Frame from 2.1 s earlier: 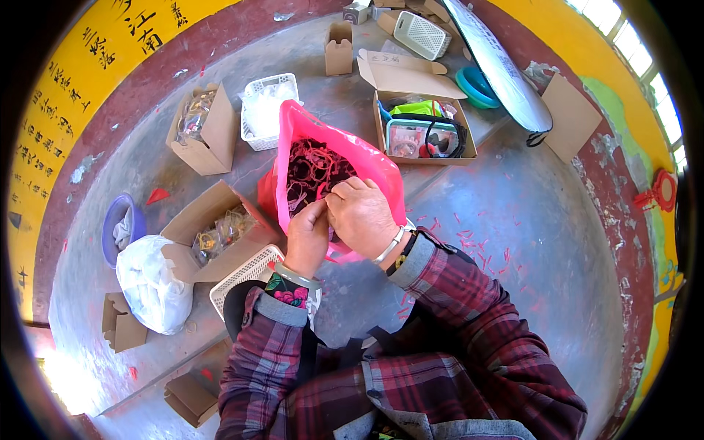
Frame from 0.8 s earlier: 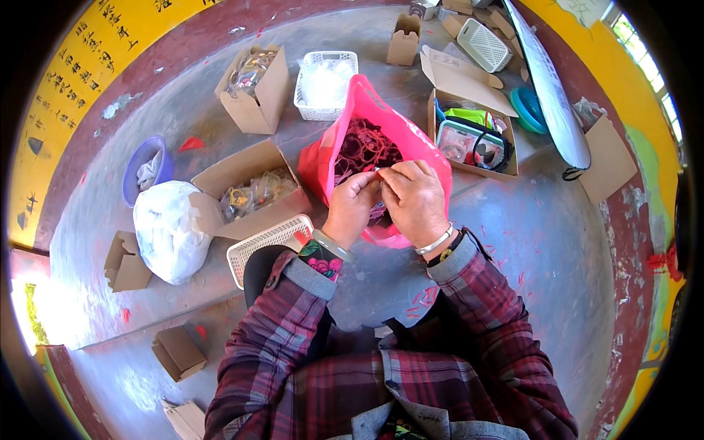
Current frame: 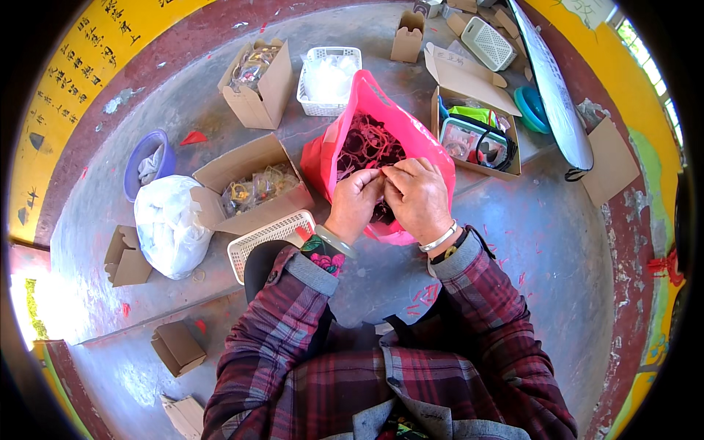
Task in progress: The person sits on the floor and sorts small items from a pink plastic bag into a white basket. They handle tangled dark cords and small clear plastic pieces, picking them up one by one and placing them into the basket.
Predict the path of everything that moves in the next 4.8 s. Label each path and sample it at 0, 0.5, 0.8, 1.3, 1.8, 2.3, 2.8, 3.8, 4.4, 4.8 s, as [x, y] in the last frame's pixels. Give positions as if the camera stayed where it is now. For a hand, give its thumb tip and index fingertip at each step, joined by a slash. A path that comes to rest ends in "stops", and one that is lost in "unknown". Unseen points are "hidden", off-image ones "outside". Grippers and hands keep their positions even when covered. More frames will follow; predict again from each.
left hand: [381, 177]/[387, 176] [381, 183]/[388, 171] [384, 185]/[391, 172] [385, 183]/[390, 171] [381, 182]/[388, 168] [383, 184]/[392, 175] [387, 182]/[395, 170] [371, 167]/[385, 164] stops
right hand: [392, 180]/[389, 171] [391, 182]/[392, 169] [394, 184]/[393, 171] [395, 175]/[398, 176] [390, 179]/[394, 170] [395, 183]/[396, 178] [398, 178]/[403, 180] [456, 154]/[451, 154] [509, 198]/[513, 198] [510, 203]/[507, 206]

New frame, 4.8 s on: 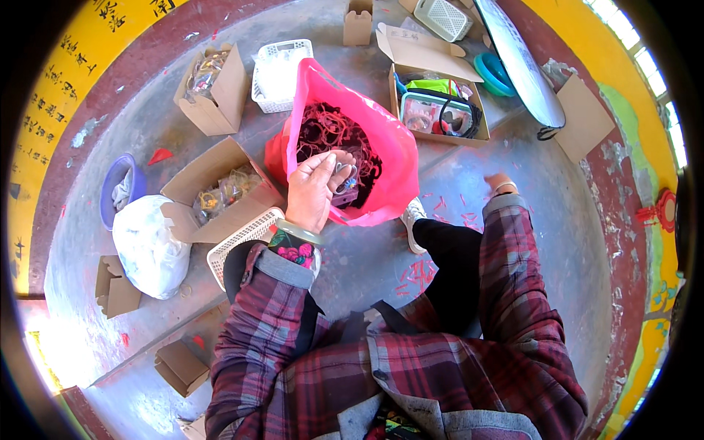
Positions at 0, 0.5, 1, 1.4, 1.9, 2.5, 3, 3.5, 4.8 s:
clear pouch with flower bracelet: [343, 176] [341, 180] [349, 175] [348, 168] [355, 174] [357, 181] [361, 188] [360, 188] [360, 180]
left hand: [330, 157]/[342, 153] [328, 161]/[341, 157] [335, 159]/[347, 155] [330, 158]/[342, 151] [334, 160]/[345, 154] [342, 165]/[349, 162] [339, 166]/[351, 161] [343, 164]/[350, 162] [346, 164]/[353, 162]
right hand: [482, 170]/[480, 173] [499, 147]/[484, 154] [444, 126]/[438, 122] [359, 160]/[356, 155] [363, 161]/[360, 156] [363, 165]/[357, 158] [370, 167]/[362, 167] [369, 167]/[361, 165] [371, 161]/[367, 159]

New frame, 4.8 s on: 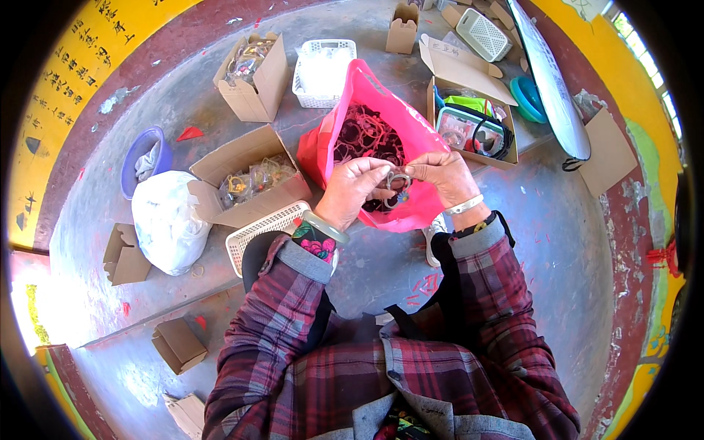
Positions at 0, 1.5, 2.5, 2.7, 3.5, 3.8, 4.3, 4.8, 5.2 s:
clear pouch with flower bracelet: [396, 186] [395, 186] [371, 159] [374, 160] [388, 175] [389, 176] [387, 169] [385, 171] [390, 161]
left hand: [386, 168]/[392, 167] [383, 168]/[389, 175] [348, 146]/[360, 144] [354, 147]/[363, 144] [381, 166]/[384, 165] [382, 164]/[385, 164] [372, 157]/[377, 157] [371, 155]/[377, 155] [378, 163]/[386, 162]
right hand: [409, 169]/[406, 166] [410, 166]/[406, 167] [400, 164]/[393, 171] [400, 165]/[393, 170] [396, 171]/[395, 167] [395, 172]/[397, 168] [400, 166]/[397, 164] [401, 167]/[397, 166] [407, 156]/[403, 152]

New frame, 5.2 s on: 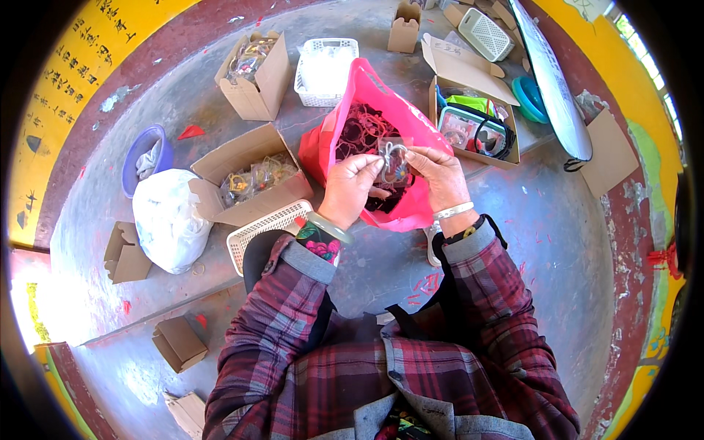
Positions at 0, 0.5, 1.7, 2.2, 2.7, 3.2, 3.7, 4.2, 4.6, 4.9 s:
clear pouch with flower bracelet: [393, 161] [398, 173] [388, 185] [390, 181] [345, 165] [208, 174] [258, 176] hidden hidden hidden
left hand: [381, 162]/[388, 162] [389, 174]/[392, 175] [387, 168]/[391, 169] [386, 164]/[394, 165] [327, 158]/[339, 153] [195, 171]/[199, 165] [252, 162]/[253, 162] [237, 228]/[246, 230] [308, 279]/[310, 257] [298, 263]/[301, 250]
right hand: [410, 155]/[405, 151] [409, 157]/[403, 155] [402, 165]/[396, 160] [406, 159]/[400, 158] [417, 144]/[411, 144] [405, 145]/[402, 148] [399, 143]/[395, 148] [402, 144]/[396, 152] [355, 231]/[357, 235] [352, 240]/[355, 242]

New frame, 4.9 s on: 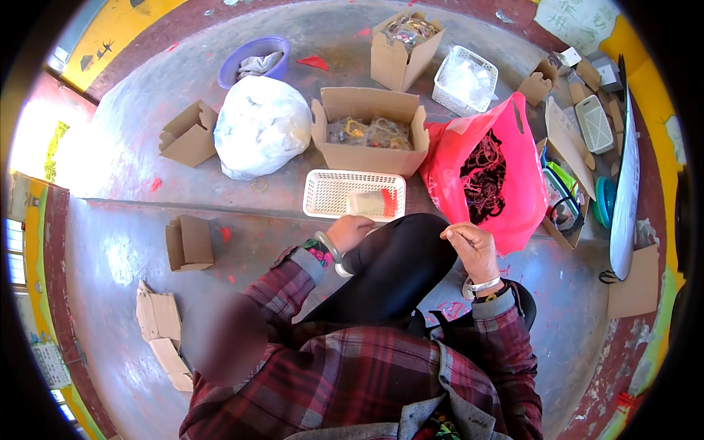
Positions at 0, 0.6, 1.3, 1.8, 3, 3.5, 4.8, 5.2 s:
empty clear pouch with red strip: hidden [378, 205] [374, 195] [376, 203] [381, 202] [380, 199] [369, 193] [379, 179]
left hand: [368, 229]/[376, 219] [367, 212]/[363, 193] [370, 205]/[363, 194] [369, 201]/[363, 196] [371, 200]/[366, 199] [366, 198]/[363, 198] [360, 189]/[358, 191] [364, 183]/[365, 186]

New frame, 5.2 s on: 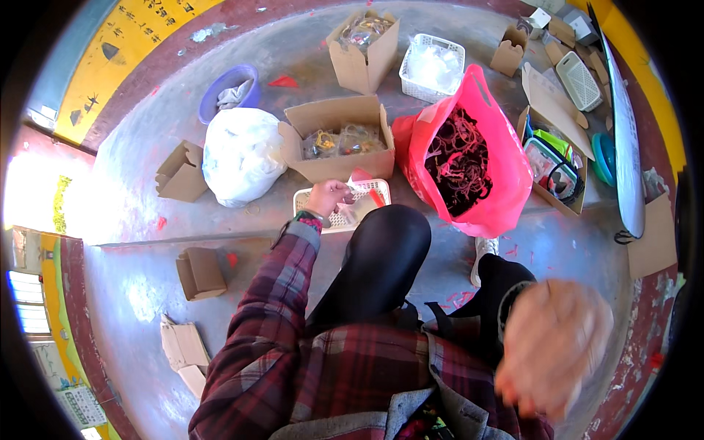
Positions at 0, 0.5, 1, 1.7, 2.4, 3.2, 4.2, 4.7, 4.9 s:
empty clear pouch with red strip: [355, 185] [468, 157] [461, 154] [472, 172] [455, 153] [479, 168] [477, 157] [473, 151] [463, 148]
left hand: [342, 192]/[344, 194] [469, 142]/[468, 141] [473, 151]/[479, 155] [467, 148]/[473, 149] [458, 139]/[461, 144] [478, 172]/[476, 148] [466, 150]/[466, 154] [476, 162]/[483, 163] [459, 150]/[472, 158]
right hand: [553, 348]/[529, 349] [483, 168]/[472, 162] [470, 174]/[462, 179] [484, 170]/[472, 177] [489, 178]/[486, 183] [495, 170]/[485, 171] [474, 183]/[467, 180] [492, 174]/[494, 166] [470, 183]/[472, 176]

